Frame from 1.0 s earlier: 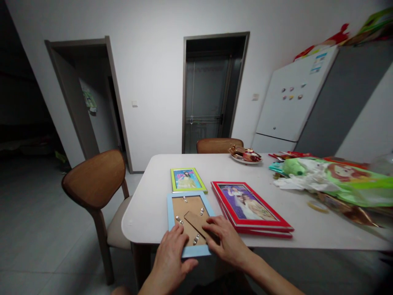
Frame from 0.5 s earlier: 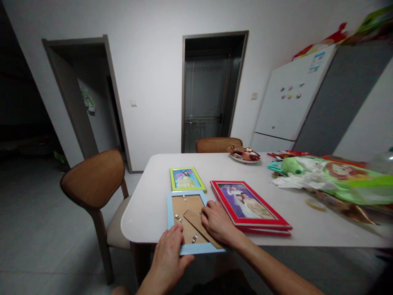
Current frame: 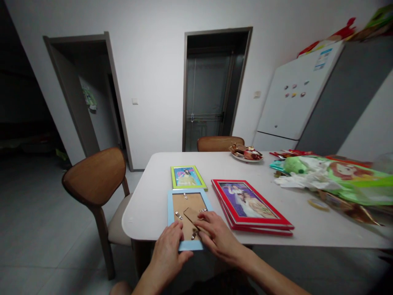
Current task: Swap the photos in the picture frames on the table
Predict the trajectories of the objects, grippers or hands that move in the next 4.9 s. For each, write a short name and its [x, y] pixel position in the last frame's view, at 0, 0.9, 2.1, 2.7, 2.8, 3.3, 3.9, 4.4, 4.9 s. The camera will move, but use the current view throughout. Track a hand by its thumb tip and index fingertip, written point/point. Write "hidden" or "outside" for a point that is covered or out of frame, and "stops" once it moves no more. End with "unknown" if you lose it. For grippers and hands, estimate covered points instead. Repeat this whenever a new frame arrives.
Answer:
light blue picture frame: [192, 218] [191, 218] [189, 222] [192, 221] [190, 219] [223, 186] [247, 198] stops
lime green picture frame: [187, 178] [187, 178] [187, 178] [187, 178] [187, 178] [187, 178] [187, 178] [188, 178] [188, 205]
photo of a woman in a yellow dress: [187, 177] [187, 177] [187, 177] [187, 177] [187, 177] [187, 177] [187, 177] [188, 176] [188, 203]
left hand: [188, 254]/[187, 240] [185, 254]/[186, 230] [185, 260]/[185, 242] [192, 263]/[199, 240] [190, 257]/[198, 238] [225, 201]/[207, 184] [236, 223]/[230, 206] [194, 216]/[192, 204] [196, 240]/[196, 215]
right hand: [202, 232]/[193, 225] [182, 223]/[178, 222] [184, 198]/[182, 199] [196, 194]/[193, 195] [208, 194]/[205, 192] [233, 195]/[235, 185] [260, 191]/[257, 186] [187, 194]/[183, 186] [199, 218]/[189, 204]

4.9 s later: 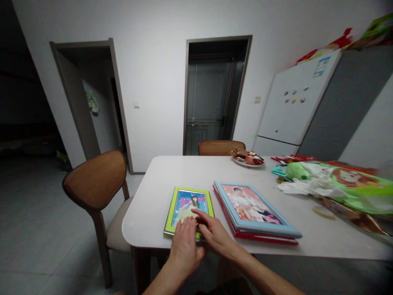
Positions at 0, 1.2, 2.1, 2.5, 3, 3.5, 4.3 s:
lime green picture frame: [191, 211] [186, 214] [187, 217] [187, 217] [188, 219] [188, 218] [192, 223]
brown backing board with stand: hidden [186, 213] [186, 215] [186, 215] [188, 218] [187, 217] [191, 222]
left hand: [199, 248]/[198, 222] [173, 242]/[166, 227] [178, 250]/[181, 231] [177, 250]/[180, 228] [178, 251]/[181, 229] [178, 251]/[182, 229] [183, 259]/[186, 234]
right hand: [202, 225]/[191, 210] [197, 227]/[191, 218] [189, 230]/[185, 232] [189, 235]/[186, 232] [196, 214]/[193, 212] unknown

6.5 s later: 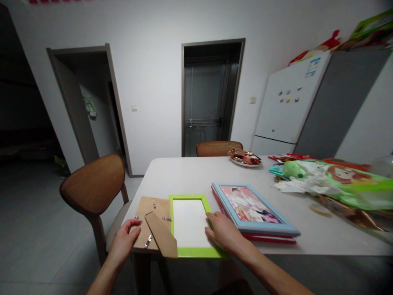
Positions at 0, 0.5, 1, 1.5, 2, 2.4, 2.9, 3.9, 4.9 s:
brown backing board with stand: [155, 225] [151, 224] [146, 223] stops
photo of a woman in a yellow dress: [191, 223] [192, 224] [192, 217] [188, 210] [180, 203] [164, 219] [171, 223] [178, 207] [195, 219]
left hand: [141, 225]/[141, 222] [134, 227]/[134, 223] [173, 242]/[174, 228] [212, 236]/[202, 211] [179, 221]/[182, 204] [148, 230]/[144, 219] [156, 237]/[156, 228] [167, 215]/[166, 205] [187, 250]/[189, 232]
right hand: [209, 226]/[207, 217] [214, 226]/[209, 209] [210, 214]/[208, 197] [203, 209]/[203, 189] [205, 213]/[202, 194] [216, 225]/[210, 210] [209, 223]/[203, 211] [187, 210]/[182, 209] [205, 212]/[199, 207]

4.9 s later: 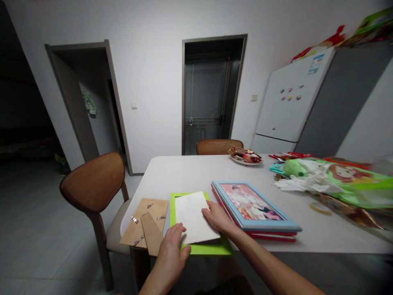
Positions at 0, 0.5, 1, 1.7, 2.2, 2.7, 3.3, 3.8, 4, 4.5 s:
lime green picture frame: [195, 222] [193, 222] [193, 221] [193, 221] [189, 219] [188, 219] [188, 220] [193, 221] [193, 223] [193, 224]
brown backing board with stand: [146, 223] [146, 223] [148, 223] [175, 216] [188, 217] [186, 218] [186, 218] [191, 220] [192, 222] [191, 224]
left hand: [186, 247]/[188, 229] [178, 249]/[180, 232] [137, 251]/[139, 228] [172, 236]/[172, 221] [185, 239]/[187, 235] [187, 254]/[188, 237] [187, 252]/[188, 234] [187, 255]/[188, 232] [187, 259]/[188, 233] [188, 263]/[188, 235]
right hand: [205, 209]/[199, 205] [203, 213]/[207, 212] [149, 258]/[154, 235] [198, 235]/[185, 222] [211, 238]/[197, 225] [199, 216]/[197, 217] [199, 214]/[201, 216] [202, 215]/[203, 218] [196, 212]/[192, 210] [185, 203]/[185, 204]

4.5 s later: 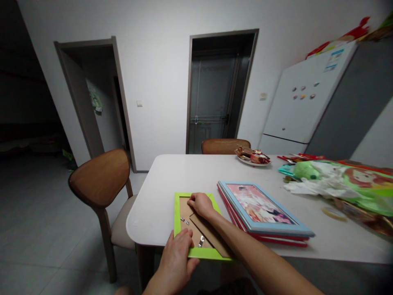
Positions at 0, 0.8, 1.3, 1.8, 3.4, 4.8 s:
lime green picture frame: [199, 224] [200, 225] [201, 224] [201, 223] [235, 191] hidden
left hand: [193, 262]/[193, 234] [195, 261]/[195, 235] [193, 261]/[195, 235] [193, 262]/[194, 235] [237, 214]/[225, 200] unknown
right hand: [190, 202]/[190, 203] [189, 213]/[187, 216] [187, 221]/[183, 222] [190, 223]/[186, 224] [233, 205]/[227, 192] unknown

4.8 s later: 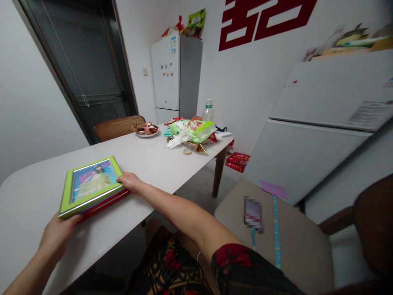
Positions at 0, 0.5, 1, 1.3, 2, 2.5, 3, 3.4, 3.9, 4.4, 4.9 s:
light blue picture frame: hidden [65, 199] [58, 196] stops
lime green picture frame: hidden [48, 193] hidden hidden hidden hidden outside hidden hidden outside outside
brown backing board with stand: hidden hidden hidden hidden hidden hidden hidden hidden outside [78, 257] [77, 256]
photo of a woman in a yellow dress: hidden [61, 189] [34, 197] outside outside outside [20, 212] hidden hidden hidden hidden
stack of red picture frames: hidden [70, 211] [30, 235] stops

